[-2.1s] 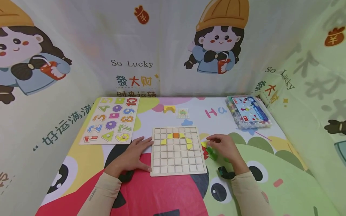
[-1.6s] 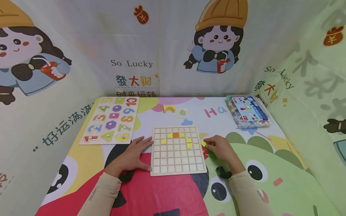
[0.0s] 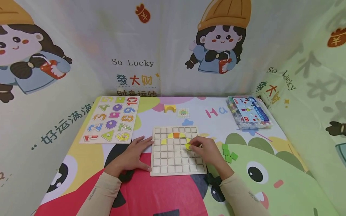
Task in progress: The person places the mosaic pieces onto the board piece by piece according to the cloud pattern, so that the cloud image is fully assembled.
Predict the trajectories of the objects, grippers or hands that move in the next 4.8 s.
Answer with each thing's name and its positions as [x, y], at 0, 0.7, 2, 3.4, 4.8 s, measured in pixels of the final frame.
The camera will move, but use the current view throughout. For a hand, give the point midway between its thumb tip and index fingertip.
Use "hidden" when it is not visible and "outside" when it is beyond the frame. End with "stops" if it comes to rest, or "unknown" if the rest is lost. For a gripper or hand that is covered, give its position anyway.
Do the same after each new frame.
yellow quarter-circle mosaic piece: [188, 146] [165, 147] stops
green square mosaic tile: [213, 156] [213, 156] [213, 156] [213, 156] [216, 149]
right hand: [189, 148] [166, 148] [165, 150] [213, 146] [217, 152]

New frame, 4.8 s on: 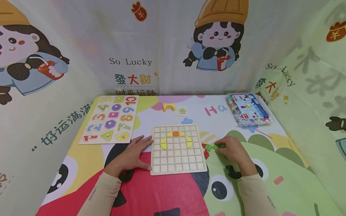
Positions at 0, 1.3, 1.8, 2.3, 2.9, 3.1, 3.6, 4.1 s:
green square mosaic tile: [215, 147] [180, 138] [171, 140] stops
right hand: [216, 150] [179, 138] [169, 142] [168, 143] [170, 142] [174, 141] [203, 142] [224, 142]

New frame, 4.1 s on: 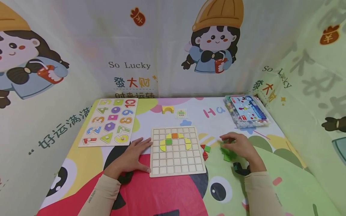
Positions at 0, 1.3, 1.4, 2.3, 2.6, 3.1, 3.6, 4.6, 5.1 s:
green square mosaic tile: hidden [222, 145] [221, 144] [199, 138] [185, 138] [176, 142] stops
right hand: [223, 143] [223, 148] [223, 147] [198, 139] [184, 139] [175, 143] [175, 143] [176, 144] [194, 145]

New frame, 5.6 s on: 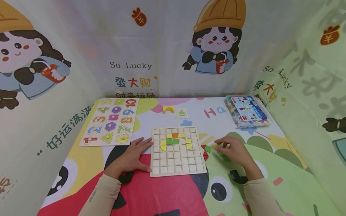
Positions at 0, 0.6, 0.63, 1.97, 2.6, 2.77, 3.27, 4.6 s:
green square mosaic tile: [233, 154] [233, 154] [233, 154] [225, 152] [219, 147] [213, 145] [192, 139] [182, 142]
right hand: [216, 147] [229, 155] [230, 156] [225, 155] [220, 149] [214, 146] [191, 140] [181, 143]

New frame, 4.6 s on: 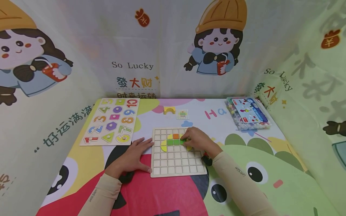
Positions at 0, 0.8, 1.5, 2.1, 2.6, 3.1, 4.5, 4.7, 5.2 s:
green square mosaic tile: [220, 152] [220, 152] [220, 152] [219, 150] [215, 145] [195, 145] [171, 148] stops
right hand: [181, 143] [202, 142] [221, 152] [219, 152] [216, 147] [195, 147] [170, 150] stops

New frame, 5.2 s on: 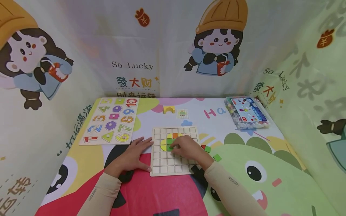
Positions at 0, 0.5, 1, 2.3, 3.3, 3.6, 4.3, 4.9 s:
green square mosaic tile: [208, 149] [208, 149] [208, 149] [208, 146] [179, 148] stops
right hand: [170, 152] [193, 151] [212, 150] [209, 148] [178, 149] [176, 150] [176, 150] [181, 150]

